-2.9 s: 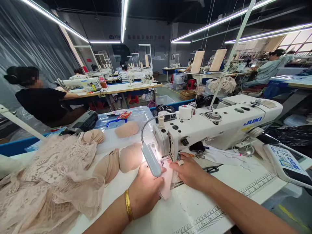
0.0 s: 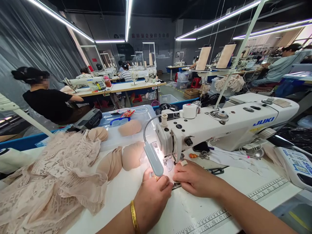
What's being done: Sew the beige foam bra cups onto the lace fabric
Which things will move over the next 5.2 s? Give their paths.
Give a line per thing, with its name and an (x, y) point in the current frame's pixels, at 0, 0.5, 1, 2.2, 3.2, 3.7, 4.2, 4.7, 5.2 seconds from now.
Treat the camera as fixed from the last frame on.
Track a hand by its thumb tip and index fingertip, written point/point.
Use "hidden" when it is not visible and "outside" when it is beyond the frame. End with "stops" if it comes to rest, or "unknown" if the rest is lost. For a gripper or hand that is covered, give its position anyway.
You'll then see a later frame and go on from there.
pink lace fabric piece: (168, 173) (169, 176) (161, 181) outside (133, 231) (137, 228) (137, 230) outside (135, 208)
beige foam bra cup: (110, 164) (110, 164) (110, 164) (110, 164) (110, 164) (110, 164) (121, 162) (145, 214) (141, 188)
left hand: (164, 188)/(170, 190) (163, 173)/(164, 179) unknown
right hand: (183, 179)/(179, 186) (180, 174)/(176, 179) (177, 173)/(170, 174) outside (150, 185)/(152, 188) (151, 185)/(152, 189) (153, 181)/(152, 188) (151, 208)/(150, 205) (163, 208)/(152, 219)

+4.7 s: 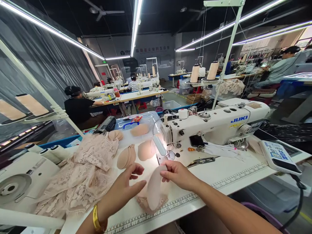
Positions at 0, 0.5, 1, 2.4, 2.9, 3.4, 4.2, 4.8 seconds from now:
pink lace fabric piece: (150, 197) (150, 169) (151, 163) (156, 161) (158, 159) (160, 160) (150, 178) (153, 183)
beige foam bra cup: (156, 187) (151, 167) (161, 165) (169, 165) (169, 165) (169, 165) (155, 178) (161, 181)
left hand: (148, 180)/(147, 173) (141, 170)/(140, 173) (160, 167)/(161, 173) (166, 161)/(166, 164) (167, 158)/(169, 159) (164, 156)/(168, 157) (152, 182)/(158, 181) (152, 184)/(153, 170)
right hand: (160, 174)/(159, 174) (166, 168)/(160, 171) (172, 165)/(167, 168) (178, 161)/(173, 163) (180, 161)/(175, 164) (180, 160)/(174, 162) (160, 183)/(158, 171) (169, 173)/(165, 161)

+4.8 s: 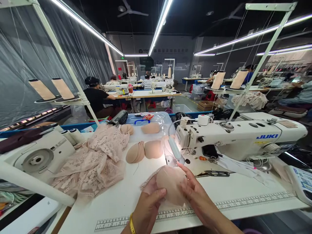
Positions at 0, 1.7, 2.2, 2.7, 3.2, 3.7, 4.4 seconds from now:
pink lace fabric piece: (163, 184) (185, 196) (194, 188) (194, 187) (189, 181) (184, 177) (182, 169)
beige foam bra cup: (172, 184) (179, 181) (185, 174) (187, 173) (183, 169) (182, 167) hidden
left hand: (165, 185)/(164, 170) (172, 190)/(175, 196) (180, 179)/(185, 185) (181, 181)/(187, 184) (178, 175)/(181, 179) (176, 173)/(178, 173) (177, 166)/(174, 167)
right hand: (182, 178)/(176, 164) (181, 166)/(180, 173) unknown

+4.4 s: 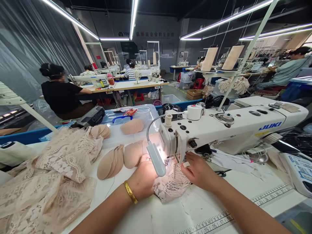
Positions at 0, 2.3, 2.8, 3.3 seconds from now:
pink lace fabric piece: (171, 182) (166, 176) stops
right hand: (183, 163)/(179, 165) (177, 168)/(173, 169) (178, 164)/(175, 165) (178, 165)/(178, 168)

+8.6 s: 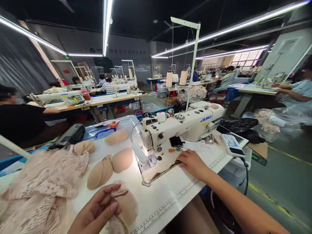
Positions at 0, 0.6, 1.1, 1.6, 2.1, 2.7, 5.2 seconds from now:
pink lace fabric piece: (118, 215) outside (60, 224) stops
pink lace fabric piece: hidden hidden (141, 198) (142, 207) (141, 214) (138, 206) (131, 185)
beige foam bra cup: (99, 174) (99, 174) (99, 174) (99, 174) (99, 174) (103, 175) (140, 187)
black scissors: (176, 162) (183, 158) (189, 154) stops
left hand: (118, 198)/(117, 185) (153, 202)/(148, 169) (130, 191)/(136, 174) (139, 181)/(135, 184) (137, 190)/(126, 205) (96, 181)/(99, 174) outside
right hand: (179, 162)/(177, 161) (150, 192)/(150, 197) (162, 184)/(158, 172) (149, 176)/(151, 182) (147, 181)/(147, 189) (143, 176)/(146, 182) (153, 193)/(147, 199)

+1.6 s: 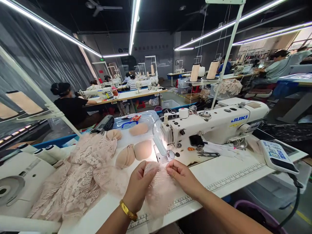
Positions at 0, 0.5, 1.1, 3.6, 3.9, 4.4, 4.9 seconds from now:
pink lace fabric piece: (160, 192) (159, 197) (155, 190) (149, 171) (151, 166) stops
beige foam bra cup: (125, 157) (125, 157) (127, 158) (157, 175) (163, 164) (166, 162) (168, 162)
left hand: (158, 169)/(154, 171) (156, 176)/(146, 186) (122, 162)/(124, 157) (167, 213)/(165, 230) (160, 175)/(163, 175) (164, 169)/(163, 171) (166, 168)/(169, 167)
right hand: (167, 167)/(168, 173) (165, 170)/(164, 177) (161, 166)/(163, 172) (169, 183)/(163, 187) (170, 170)/(168, 176) (175, 165)/(171, 171) (177, 165)/(175, 171)

